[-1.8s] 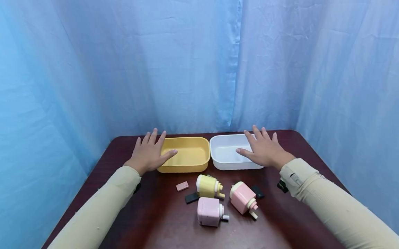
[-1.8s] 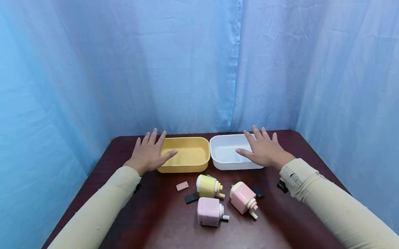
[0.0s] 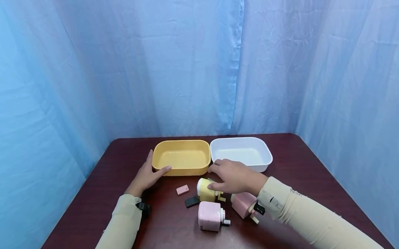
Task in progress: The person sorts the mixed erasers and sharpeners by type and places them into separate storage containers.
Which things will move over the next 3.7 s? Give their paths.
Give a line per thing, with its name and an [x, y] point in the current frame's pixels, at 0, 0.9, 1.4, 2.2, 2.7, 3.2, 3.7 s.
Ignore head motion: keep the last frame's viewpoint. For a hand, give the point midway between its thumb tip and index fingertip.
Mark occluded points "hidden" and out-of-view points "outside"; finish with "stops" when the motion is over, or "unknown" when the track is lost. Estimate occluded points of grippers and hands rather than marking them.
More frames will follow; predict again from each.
yellow crank pencil sharpener: [208, 190] [208, 190] [208, 190] [208, 188] [207, 183] [205, 178] [203, 171]

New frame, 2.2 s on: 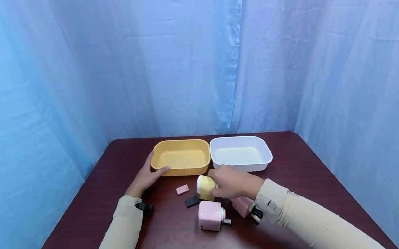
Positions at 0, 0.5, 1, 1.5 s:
yellow crank pencil sharpener: [208, 187] [207, 183] [205, 177] [203, 171]
right hand: [215, 187] [213, 181] [212, 175] [209, 170]

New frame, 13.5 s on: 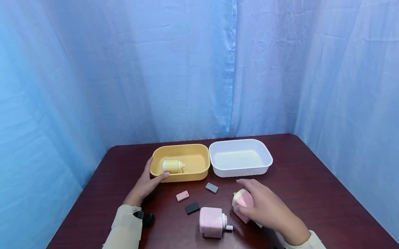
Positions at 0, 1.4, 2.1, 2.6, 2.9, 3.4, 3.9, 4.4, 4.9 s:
pink and cream crank pencil sharpener: [244, 205] [246, 203] [246, 199] [246, 198] [246, 198] [246, 196] [245, 193] [243, 186] [239, 180]
right hand: [238, 192] [246, 200] [248, 194] [248, 193] [247, 193] [247, 192] [246, 189] [244, 182] [241, 177]

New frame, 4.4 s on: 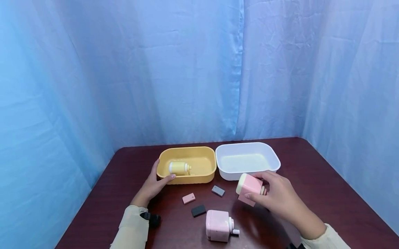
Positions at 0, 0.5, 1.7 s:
pink and cream crank pencil sharpener: [250, 189] [246, 183] [235, 170]
right hand: [251, 185] [248, 180] [237, 167]

